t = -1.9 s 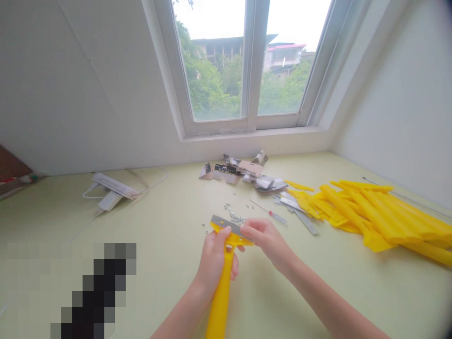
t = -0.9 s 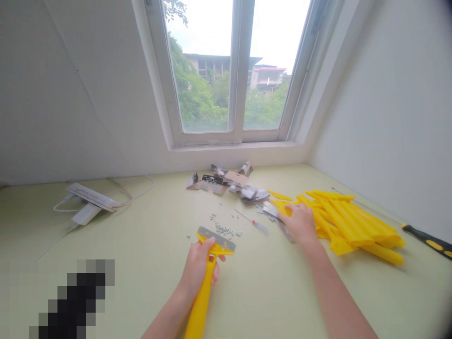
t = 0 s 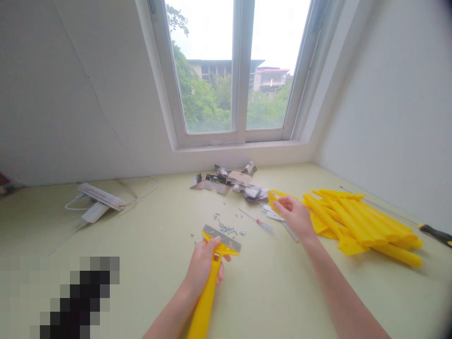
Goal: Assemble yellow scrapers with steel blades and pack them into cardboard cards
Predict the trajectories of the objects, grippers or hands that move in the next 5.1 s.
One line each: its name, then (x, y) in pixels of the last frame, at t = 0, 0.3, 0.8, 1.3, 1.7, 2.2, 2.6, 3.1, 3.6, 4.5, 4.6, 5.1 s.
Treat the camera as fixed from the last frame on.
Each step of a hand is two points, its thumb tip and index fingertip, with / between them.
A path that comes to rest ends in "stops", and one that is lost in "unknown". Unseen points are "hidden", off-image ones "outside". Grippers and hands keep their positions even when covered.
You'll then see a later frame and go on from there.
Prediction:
yellow scraper handle: (210, 290) (210, 288) (208, 289) (208, 291) (209, 293) (209, 294) (210, 293) (210, 295) (211, 297) (212, 297) (212, 297) (202, 297)
steel scraper blade: (222, 238) (211, 232) (208, 232) (205, 234) (208, 232) (211, 230) (214, 228) (215, 230) (216, 231) (219, 232) (220, 231) (219, 228)
yellow plastic clamp plate: (275, 201) (225, 237) (221, 239) (219, 241) (218, 241) (218, 241) (220, 241) (221, 242) (223, 244) (226, 244) (226, 243) (223, 241)
right hand: (273, 202)/(274, 203) (224, 231)/(223, 231) (224, 234)/(223, 238) (223, 236)/(225, 240) (222, 236)/(225, 244) (225, 235)/(221, 240) (225, 230)/(220, 235) (225, 234)/(217, 234) (227, 239)/(219, 235) (228, 241)/(222, 233) (228, 240)/(222, 232) (226, 234)/(222, 241)

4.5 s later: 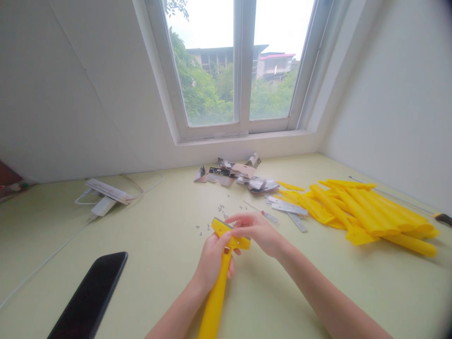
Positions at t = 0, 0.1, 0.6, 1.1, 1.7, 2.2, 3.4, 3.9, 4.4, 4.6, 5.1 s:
yellow scraper handle: (219, 285) (219, 285) (210, 285) (213, 293) (213, 293) (209, 288) stops
steel scraper blade: (224, 223) (225, 223) (224, 219) (247, 248) (248, 247) (227, 222) (230, 225) (229, 224) (228, 223) (228, 223) (231, 226)
yellow plastic clamp plate: (231, 234) (231, 234) (228, 232) (241, 250) (240, 249) (230, 235) (234, 240) (233, 238) stops
left hand: (229, 231)/(238, 239) (229, 230)/(238, 237) (230, 232)/(234, 235) (239, 255)/(245, 258) (239, 251)/(245, 254) (231, 235)/(236, 240) (233, 241)/(241, 245) (232, 238)/(239, 242) (232, 236)/(239, 242) stops
right hand: (233, 232)/(226, 224) (234, 231)/(227, 223) (232, 226)/(228, 232) (232, 227)/(227, 227) (229, 227)/(225, 228) (232, 232)/(231, 237) (232, 233)/(233, 240) (231, 230)/(229, 237) (231, 232)/(231, 239) (233, 227)/(232, 238) (236, 228)/(235, 236)

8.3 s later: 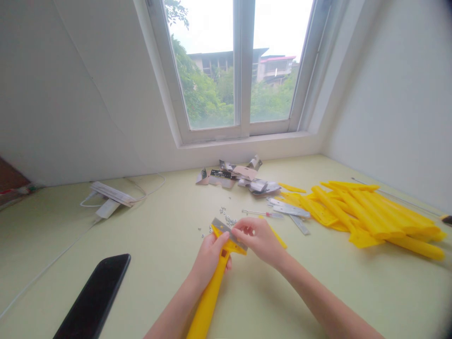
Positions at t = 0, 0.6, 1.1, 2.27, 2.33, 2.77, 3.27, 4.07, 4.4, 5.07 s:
steel scraper blade: (227, 230) (227, 232) (227, 234) (231, 238) (232, 238) (231, 237) (231, 235) (232, 237) (218, 226) (215, 227)
yellow plastic clamp plate: (275, 235) (275, 235) (275, 235) (275, 235) (275, 235) (274, 232) (267, 225) (244, 229) (234, 236) (231, 239)
left hand: (230, 231)/(233, 239) (224, 229)/(229, 242) (220, 228)/(222, 239) (229, 238)/(230, 241) (229, 238)/(230, 241) (230, 237)/(230, 239) (229, 237)/(230, 238) (232, 237)/(232, 239) (228, 237)/(230, 238) (224, 239)/(229, 238)
right hand: (235, 231)/(235, 239) (235, 232)/(236, 241) (232, 237)/(235, 243) (252, 220)/(251, 221) (259, 220)/(259, 219) (277, 233)/(280, 230) (274, 234)/(277, 233) (241, 222)/(238, 217) (233, 231)/(230, 226) (232, 235)/(229, 235)

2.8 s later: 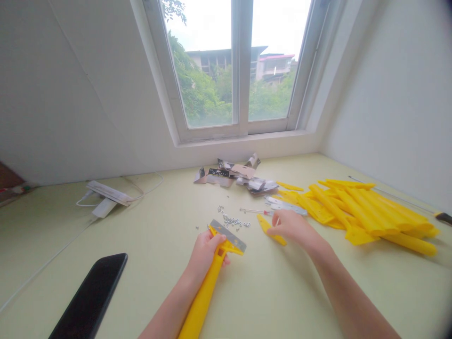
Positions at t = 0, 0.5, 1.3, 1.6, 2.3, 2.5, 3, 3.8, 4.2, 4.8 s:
yellow scraper handle: (207, 285) (207, 286) (209, 284) (208, 285) (208, 286) (208, 285) (209, 287) (215, 294) stops
steel scraper blade: (229, 235) (228, 234) (229, 236) (215, 225) (213, 225) (212, 224) (217, 224) (239, 246) stops
yellow plastic clamp plate: (271, 230) (264, 223) (241, 228) (231, 234) (227, 238) (227, 236) (232, 232) (241, 246) (242, 248) (246, 251)
left hand: (227, 235)/(228, 238) (227, 235)/(228, 237) (229, 235)/(229, 237) (226, 235)/(227, 237) (221, 237)/(226, 237) (222, 236)/(226, 235) (221, 231)/(225, 235) (236, 245)/(244, 246) (235, 242)/(242, 250) (232, 239)/(236, 252)
right hand: (274, 231)/(277, 228) (271, 232)/(274, 231) (238, 221)/(236, 216) (230, 230)/(228, 224) (229, 234)/(227, 233) (230, 234)/(227, 233) (233, 227)/(234, 225) (234, 235)/(236, 242) (234, 237)/(237, 244) (236, 242)/(241, 248)

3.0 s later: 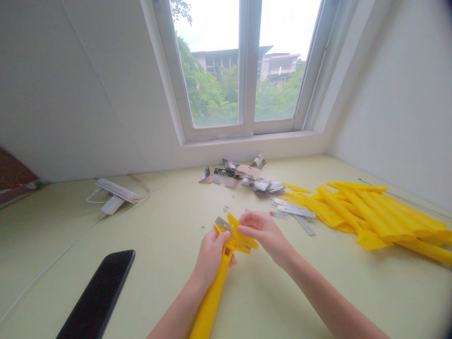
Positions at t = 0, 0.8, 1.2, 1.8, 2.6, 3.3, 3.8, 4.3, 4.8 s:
yellow scraper handle: (215, 286) (223, 294) (223, 295) (224, 294) (222, 292) (221, 291) stops
steel scraper blade: (223, 224) (246, 247) (247, 250) (245, 248) (239, 243) (238, 239) (237, 238) (237, 237) (224, 226)
yellow plastic clamp plate: (242, 233) (250, 247) (252, 250) (256, 253) (256, 249) (266, 260) (265, 259) (263, 229) (241, 239)
left hand: (228, 230)/(232, 235) (243, 245)/(252, 246) (243, 242)/(249, 250) (239, 239)/(243, 252) (233, 232)/(236, 241) (231, 232)/(232, 239) (233, 235)/(233, 236) (231, 232)/(234, 231) (233, 232)/(237, 230)
right hand: (241, 227)/(241, 225) (241, 236)/(243, 243) (242, 237)/(244, 244) (243, 242)/(248, 249) (244, 238)/(247, 248) (257, 255)/(265, 263) (255, 251)/(265, 259) (257, 222)/(250, 225) (237, 226)/(233, 227)

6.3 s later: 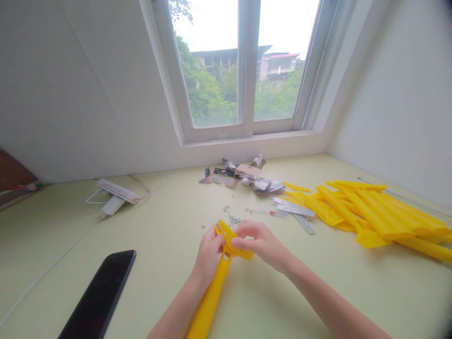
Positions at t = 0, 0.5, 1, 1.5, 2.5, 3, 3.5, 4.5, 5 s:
yellow scraper handle: (215, 287) (216, 285) (217, 284) (216, 284) (216, 283) (221, 282) (222, 282) (220, 283) (226, 288)
steel scraper blade: (218, 225) (218, 226) (223, 226) (228, 226) (228, 226) (231, 224) (232, 224) (238, 232) (251, 245)
yellow plastic clamp plate: (235, 241) (236, 241) (234, 239) (232, 241) (231, 238) (233, 236) (235, 235) (237, 239) (245, 250)
left hand: (229, 234)/(230, 236) (230, 233)/(232, 233) (220, 222)/(235, 228) (229, 230)/(236, 229) (226, 229)/(230, 229) (238, 235)/(235, 232) (240, 238)/(237, 232) (235, 235)/(235, 236) (243, 247)/(248, 238)
right hand: (234, 240)/(234, 243) (234, 240)/(235, 241) (235, 241)/(237, 241) (233, 242)/(237, 241) (235, 236)/(240, 238) (238, 235)/(243, 238) (239, 235)/(244, 237) (243, 236)/(244, 244) (240, 231)/(239, 239)

